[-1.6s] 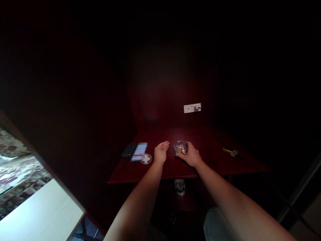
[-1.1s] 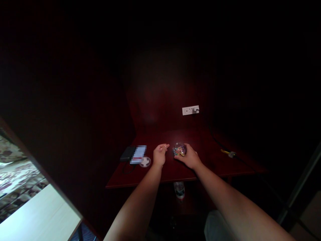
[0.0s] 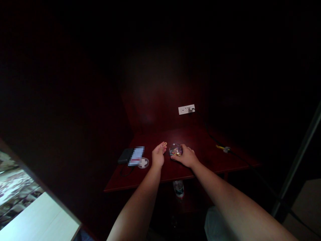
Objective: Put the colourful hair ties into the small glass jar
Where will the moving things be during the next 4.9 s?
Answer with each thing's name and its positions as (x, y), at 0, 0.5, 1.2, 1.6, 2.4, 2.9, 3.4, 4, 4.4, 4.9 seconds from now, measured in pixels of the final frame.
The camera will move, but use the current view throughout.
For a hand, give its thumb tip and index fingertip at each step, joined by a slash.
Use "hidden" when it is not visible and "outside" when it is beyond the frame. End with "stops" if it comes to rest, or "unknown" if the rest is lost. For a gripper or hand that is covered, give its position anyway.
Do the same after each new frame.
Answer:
left hand: (163, 144)/(164, 142) (173, 149)/(178, 145) (172, 149)/(170, 147) (172, 149)/(170, 149) (172, 149)/(172, 150) (171, 152)/(173, 150) (171, 149)/(171, 151) (171, 149)/(171, 148) (171, 150)/(174, 148) (171, 153)/(174, 149)

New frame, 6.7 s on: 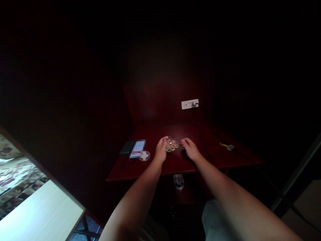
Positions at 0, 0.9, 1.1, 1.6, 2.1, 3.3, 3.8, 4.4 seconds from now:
round clear lid with white label: (144, 156) (144, 156) (144, 156) (144, 156) hidden (157, 156) (157, 156) (156, 154)
left hand: (166, 139)/(169, 138) (166, 140)/(170, 137) (166, 140)/(170, 138) (167, 145)/(169, 143) (154, 162)/(154, 158) (161, 159)/(156, 149) stops
right hand: (182, 140)/(181, 143) (174, 152)/(178, 137) (176, 148)/(181, 135) (175, 150)/(179, 138) (173, 155)/(176, 143) (173, 155)/(176, 143) (173, 155)/(176, 143) (173, 156)/(175, 141)

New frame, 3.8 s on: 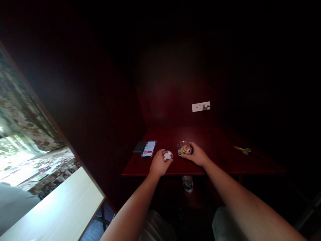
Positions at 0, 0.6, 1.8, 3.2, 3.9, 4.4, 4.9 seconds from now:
round clear lid with white label: (168, 156) (166, 154) (181, 143) stops
left hand: (171, 160)/(165, 150) (171, 158)/(164, 149) (187, 149)/(184, 138) (185, 149)/(183, 143) stops

